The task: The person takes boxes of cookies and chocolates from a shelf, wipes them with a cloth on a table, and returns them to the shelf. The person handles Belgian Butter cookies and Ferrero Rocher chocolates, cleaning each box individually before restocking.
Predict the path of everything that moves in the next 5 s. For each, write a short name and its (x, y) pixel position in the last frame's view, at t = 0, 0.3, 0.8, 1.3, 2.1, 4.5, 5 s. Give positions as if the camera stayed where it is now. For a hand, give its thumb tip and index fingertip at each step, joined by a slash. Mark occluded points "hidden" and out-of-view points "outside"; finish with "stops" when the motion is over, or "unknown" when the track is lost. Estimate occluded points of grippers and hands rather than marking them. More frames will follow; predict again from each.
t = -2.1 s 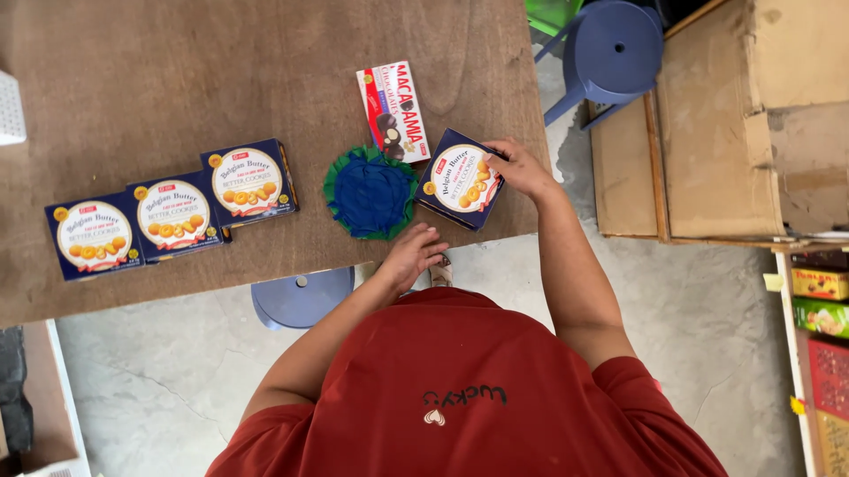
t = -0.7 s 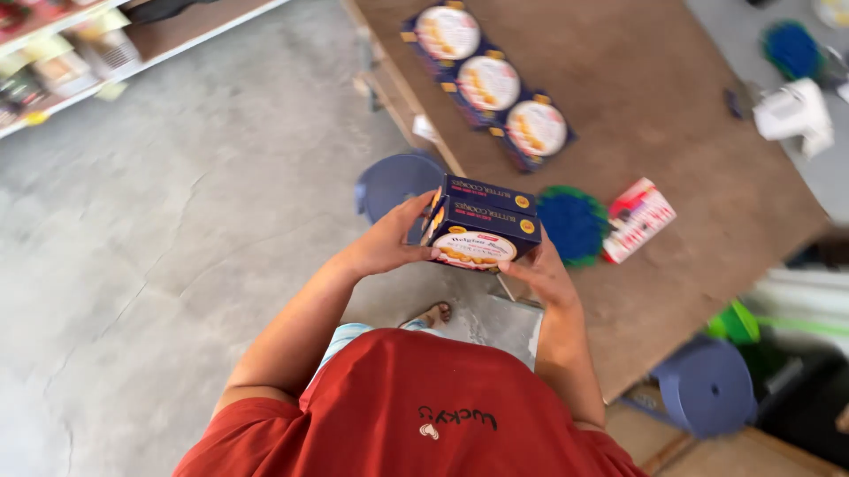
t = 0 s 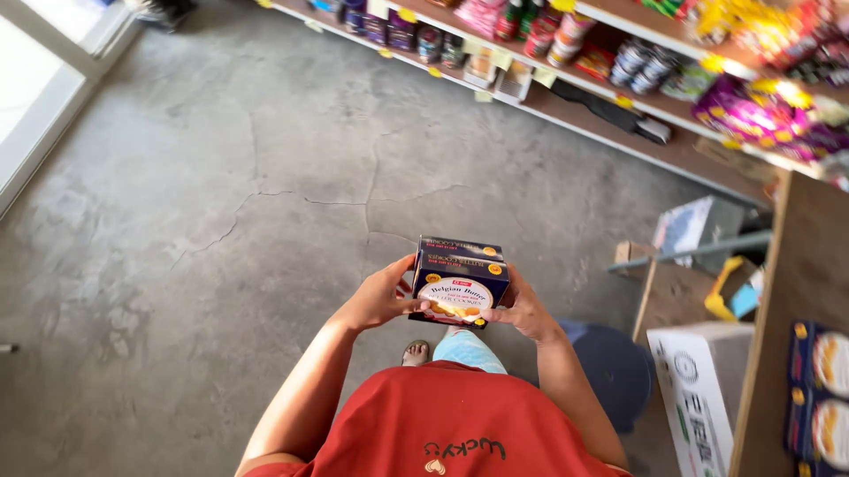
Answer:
stack of two blue butter cookie boxes: (459, 281) (442, 216) (423, 106) (320, 27) outside hidden hidden
left hand: (431, 307)/(426, 253) (416, 237)/(404, 193) (404, 120)/(386, 88) (299, 27)/outside outside outside outside
right hand: (483, 314)/(487, 263) (470, 239)/(465, 198) (451, 121)/(440, 85) (348, 44)/(339, 8) outside unknown

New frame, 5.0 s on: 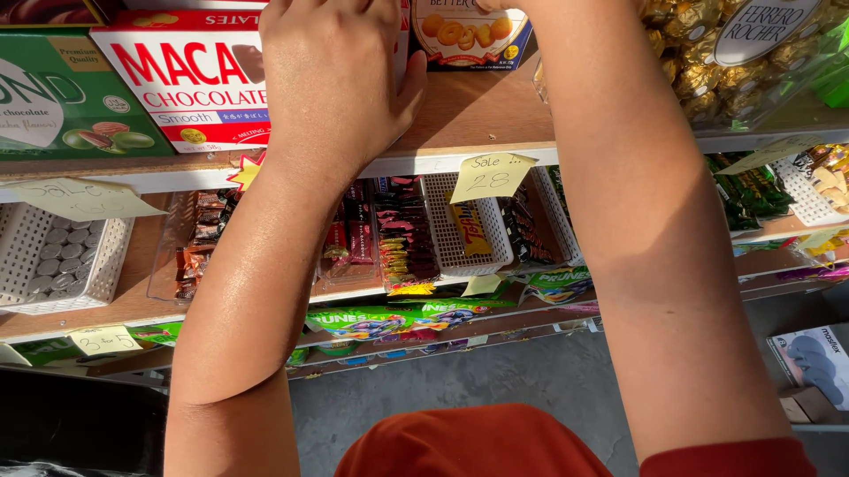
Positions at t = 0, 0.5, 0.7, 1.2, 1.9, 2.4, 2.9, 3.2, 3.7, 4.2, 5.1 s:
red and white macadamia chocolate box: (239, 82) (254, 91) (246, 106) (266, 92) (304, 114) (304, 114) hidden hidden hidden hidden hidden
left hand: (405, 55)/(374, 31) (314, 152)/(263, 71) (306, 177)/(241, 116) (315, 171)/(252, 114) (355, 230)/(299, 187) outside/(616, 436) outside outside outside outside outside

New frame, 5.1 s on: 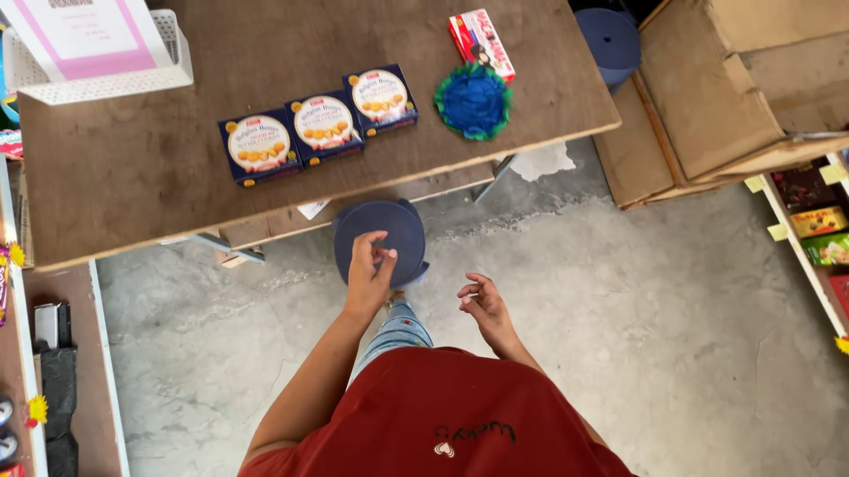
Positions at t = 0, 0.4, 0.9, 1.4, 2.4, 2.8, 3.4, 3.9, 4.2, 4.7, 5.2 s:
blue Belgian butter cookie box: (381, 99) (381, 99) (370, 129) (393, 126) (390, 137) (393, 136) (392, 139) (392, 140) (396, 139) (420, 141) (383, 51)
round blue and green cloth: (472, 102) (472, 102) (445, 91) (437, 100) (406, 64) (407, 71) (400, 87) (396, 87) (413, 86) (432, 101) (423, 62)
left hand: (395, 257)/(386, 239) (377, 166)/(367, 148) (366, 144)/(344, 120) (380, 141)/(356, 118) (366, 144)/(356, 122) (368, 143)/(359, 122) (368, 144)/(361, 123) (368, 148)/(361, 125) (371, 144)/(362, 131) (410, 144)/(386, 110) (380, 79)/(362, 34)
right hand: (468, 302)/(469, 279) (460, 215)/(463, 197) (447, 164)/(449, 138) (447, 152)/(449, 146) (394, 138)/(389, 109) (400, 146)/(392, 118) (393, 153)/(389, 124) (383, 158)/(384, 124) (404, 146)/(409, 113) (439, 123)/(435, 121) (434, 88)/(425, 88)

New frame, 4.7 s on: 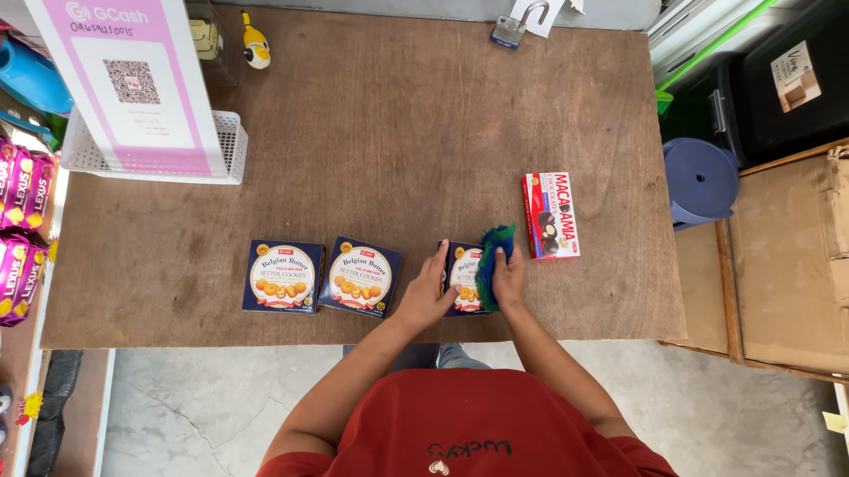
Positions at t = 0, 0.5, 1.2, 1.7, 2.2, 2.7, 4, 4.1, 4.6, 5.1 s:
blue Belgian butter cookie box: (470, 278) (447, 246) (468, 252) (451, 244) (438, 266) (430, 257) (452, 266) stops
blue Belgian butter cookie box: (361, 277) (361, 277) (361, 277) (361, 277) (361, 277) (361, 277) (371, 263) (375, 267) (380, 278) (398, 281)
round blue and green cloth: (494, 265) (491, 255) (517, 242) (509, 232) (466, 248) (483, 260) (443, 271) (421, 295) (436, 295) (424, 262)
left hand: (457, 285)/(441, 239) (437, 256)/(430, 210) (445, 274)/(441, 238) (443, 261)/(433, 227) (445, 282)/(434, 248) (407, 249)/(396, 227) (364, 273)/(336, 252) (364, 273)/(334, 252) (369, 274)/(351, 263) (398, 293)/(384, 270)
right hand: (498, 246)/(495, 240) (502, 229)/(492, 222) (489, 247)/(497, 224) (487, 263)/(487, 230) (437, 284)/(439, 238) (477, 259)/(473, 235) (455, 255)/(434, 253) (431, 269)/(412, 273) (446, 271)/(429, 274) (409, 289)/(396, 247)

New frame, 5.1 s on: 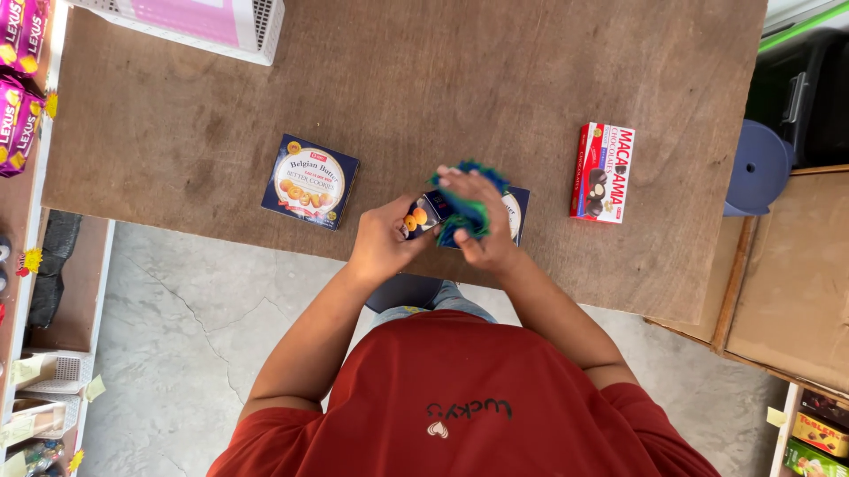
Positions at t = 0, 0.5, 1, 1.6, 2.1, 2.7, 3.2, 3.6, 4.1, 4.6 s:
blue Belgian butter cookie box: (504, 217) (504, 217) (504, 217) (504, 217) (504, 217) (497, 210) (458, 224) (374, 327) outside outside
blue Belgian butter cookie box: (431, 216) (425, 174) (428, 171) (441, 184) (477, 201) (489, 205) (455, 229) (399, 322) outside outside
round blue and green cloth: (467, 201) (444, 216) (441, 219) (479, 252) (588, 249) (574, 245) (574, 245) (574, 245) (574, 245) hidden
left hand: (434, 229)/(425, 201) (398, 178)/(393, 167) (392, 180)/(392, 171) (403, 173)/(405, 172) (447, 179)/(441, 178) (460, 199)/(447, 184) (425, 223)/(404, 193) (374, 326)/(345, 291) outside outside
right hand: (455, 229)/(446, 180) (405, 250)/(414, 191) (409, 254)/(414, 199) (517, 203)/(471, 199) (559, 240)/(586, 217) (512, 217)/(511, 210) (481, 238)/(490, 203) (429, 313)/(415, 253) (366, 442)/(312, 400) outside

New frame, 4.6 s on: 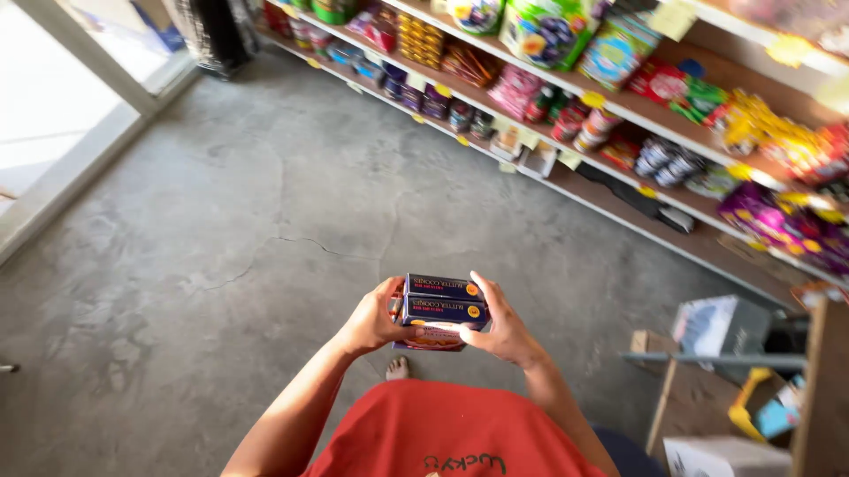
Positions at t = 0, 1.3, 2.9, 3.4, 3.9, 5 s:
blue Belgian butter cookie box: (443, 289) outside hidden hidden hidden outside
blue Belgian butter cookie box: (440, 319) outside hidden hidden outside outside
left hand: (424, 333)/(414, 280) outside unknown
right hand: (465, 330)/(475, 274) (322, 23)/outside unknown

